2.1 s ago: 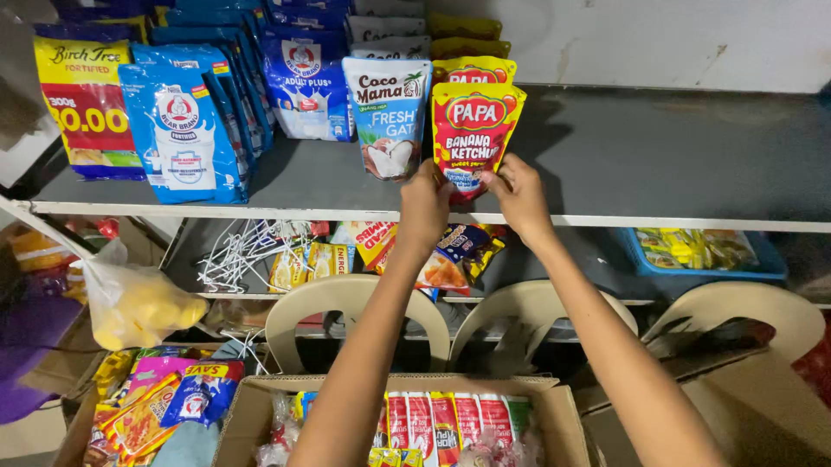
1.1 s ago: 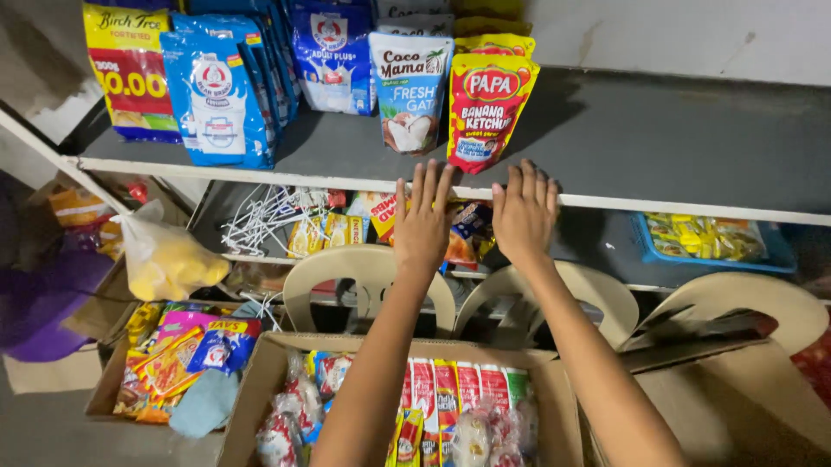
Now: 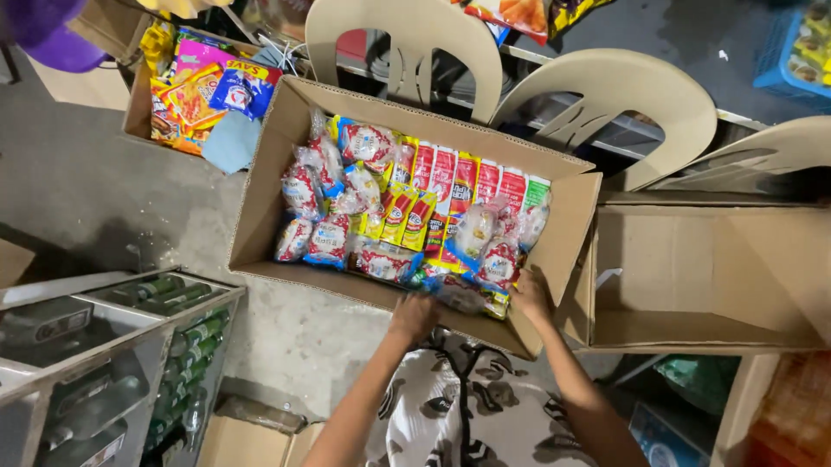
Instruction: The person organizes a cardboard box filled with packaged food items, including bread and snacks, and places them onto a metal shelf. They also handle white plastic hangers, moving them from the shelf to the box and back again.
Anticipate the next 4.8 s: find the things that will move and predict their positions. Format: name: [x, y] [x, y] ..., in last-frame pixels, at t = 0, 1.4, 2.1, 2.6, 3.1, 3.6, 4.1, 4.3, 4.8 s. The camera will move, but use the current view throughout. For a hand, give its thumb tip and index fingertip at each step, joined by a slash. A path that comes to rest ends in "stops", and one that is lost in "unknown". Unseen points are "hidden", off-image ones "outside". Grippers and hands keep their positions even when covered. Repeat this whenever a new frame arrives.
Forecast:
clear bread packet with red and blue print: [473, 233] [443, 248] [440, 251] [439, 279] [439, 279] [439, 279] hidden hidden hidden
left hand: [438, 314]/[430, 304] [423, 301]/[425, 295] [368, 304]/[371, 292] [297, 256]/[303, 251] [210, 206]/[217, 198] [159, 102]/[172, 99] [170, 33]/[180, 19] [172, 26]/[182, 16] outside
right hand: [507, 283]/[518, 268] [470, 250]/[476, 252] [419, 262]/[426, 237] [333, 248]/[330, 233] [322, 131]/[320, 120] [265, 32]/[267, 27] outside outside outside

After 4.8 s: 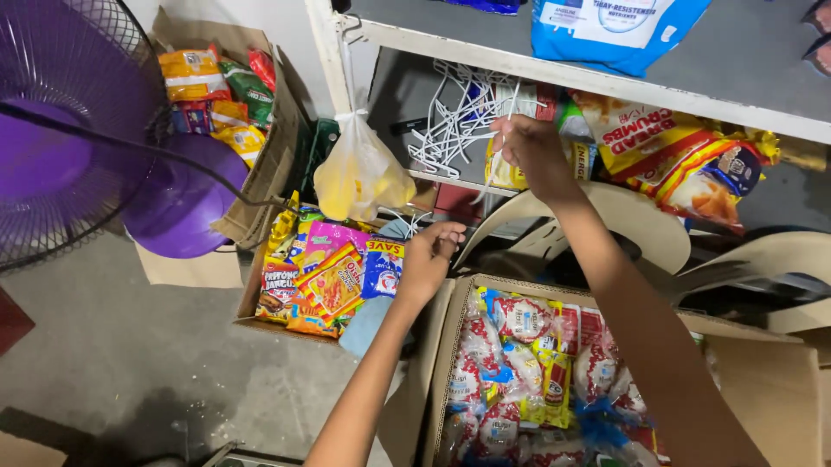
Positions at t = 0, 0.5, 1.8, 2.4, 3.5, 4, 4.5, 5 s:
bunch of white wire hooks: hidden [477, 186] hidden hidden [423, 265] [426, 254] [434, 253] [436, 257]
left hand: [453, 236]/[460, 228] [457, 226]/[456, 222] [449, 259]/[452, 240] [455, 255]/[460, 240] [414, 251]/[430, 255] [424, 243]/[441, 247] [433, 239]/[448, 242] [434, 245]/[448, 248]
right hand: [506, 127]/[492, 133] [480, 173]/[468, 178] [592, 99]/[598, 82] [538, 95]/[542, 94] [457, 137]/[464, 146] [551, 125]/[551, 133] [557, 132]/[550, 146] [552, 144]/[549, 157]

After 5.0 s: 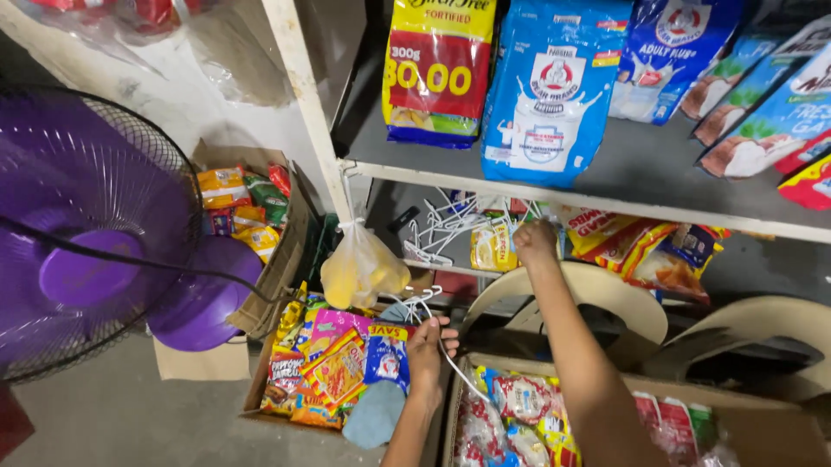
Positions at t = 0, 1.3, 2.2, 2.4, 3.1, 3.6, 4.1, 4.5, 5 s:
bunch of white wire hooks: [436, 331] [628, 256] [612, 311] [587, 382] [531, 438] [572, 412] outside stops
white wire hook: hidden hidden hidden hidden hidden hidden [567, 410] [592, 420] [536, 379]
left hand: [434, 319]/[447, 321] [569, 223]/[574, 223] [582, 327]/[577, 325] [553, 393]/[552, 399] [527, 451]/[523, 448] [518, 438]/[530, 446] [568, 427]/[582, 421] [573, 385]/[586, 373] [520, 385]/[515, 371]
right hand: [540, 214]/[538, 225] [637, 293]/[641, 311] [660, 386]/[666, 399] [653, 449]/[660, 466] outside outside outside/[609, 459] outside [590, 448]/[569, 442]

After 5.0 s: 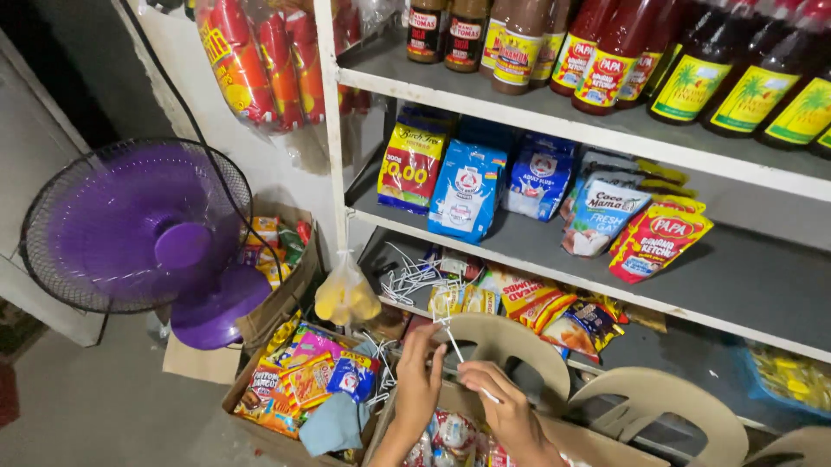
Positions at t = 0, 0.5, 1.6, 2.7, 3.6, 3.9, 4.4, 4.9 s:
bunch of white wire hooks: outside outside outside outside outside outside [527, 446] [536, 421]
white wire hook: [453, 340] [433, 144] [385, 117] hidden hidden hidden hidden hidden
left hand: [444, 346]/[442, 338] [432, 172]/[445, 143] [382, 144]/[383, 121] [430, 350]/[436, 341] outside outside [499, 444]/[501, 450] [505, 410]/[503, 421]
right hand: [481, 388]/[466, 379] [448, 186]/[438, 177] [363, 165]/[358, 152] [532, 435]/[529, 416] outside outside outside outside/[577, 458]

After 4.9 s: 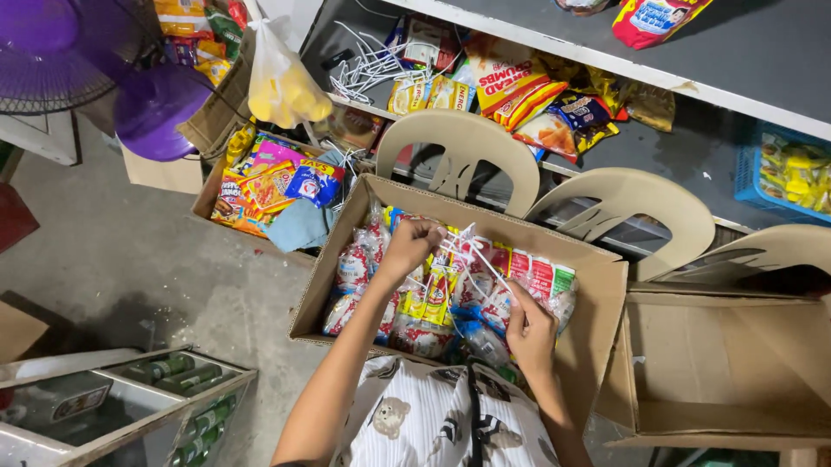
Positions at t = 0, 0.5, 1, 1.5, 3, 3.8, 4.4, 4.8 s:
white wire hook: hidden [505, 242] [474, 216] outside outside outside stops
white wire hook: hidden [443, 245] [403, 245] [323, 236] [221, 162] [255, 102] hidden outside
left hand: [444, 233]/[441, 243] [449, 231]/[440, 240] [434, 222]/[437, 221] [355, 211]/[360, 214] [266, 126]/[289, 144] [291, 25]/[324, 44] outside outside
right hand: [515, 298]/[511, 282] [527, 292]/[520, 274] [487, 256]/[477, 259] [363, 24]/[346, 30] outside [344, 153]/[331, 139] outside outside

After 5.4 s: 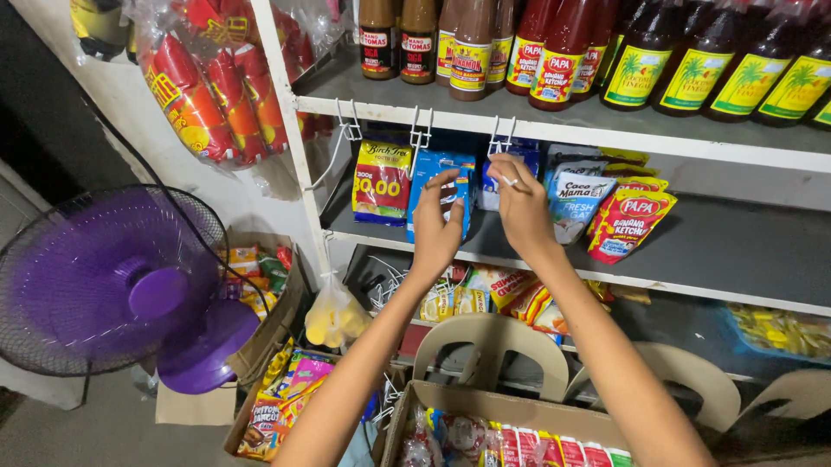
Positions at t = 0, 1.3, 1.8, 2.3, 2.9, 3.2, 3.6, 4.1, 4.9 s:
white wire hook: hidden outside outside [495, 436] [537, 379] [560, 288] [585, 150] [571, 149] [558, 175]
left hand: [460, 203]/[456, 171] [433, 446]/[439, 433] outside outside [516, 376]/[518, 363] [570, 298]/[582, 288] [609, 138]/[613, 136] [591, 132]/[602, 122] [603, 218]/[603, 217]
right hand: [499, 176]/[492, 168] outside/[501, 465] outside [529, 464]/[522, 438] [569, 393]/[563, 380] [556, 302]/[567, 290] [548, 176]/[543, 177] [549, 159]/[548, 159] [547, 165]/[548, 168]

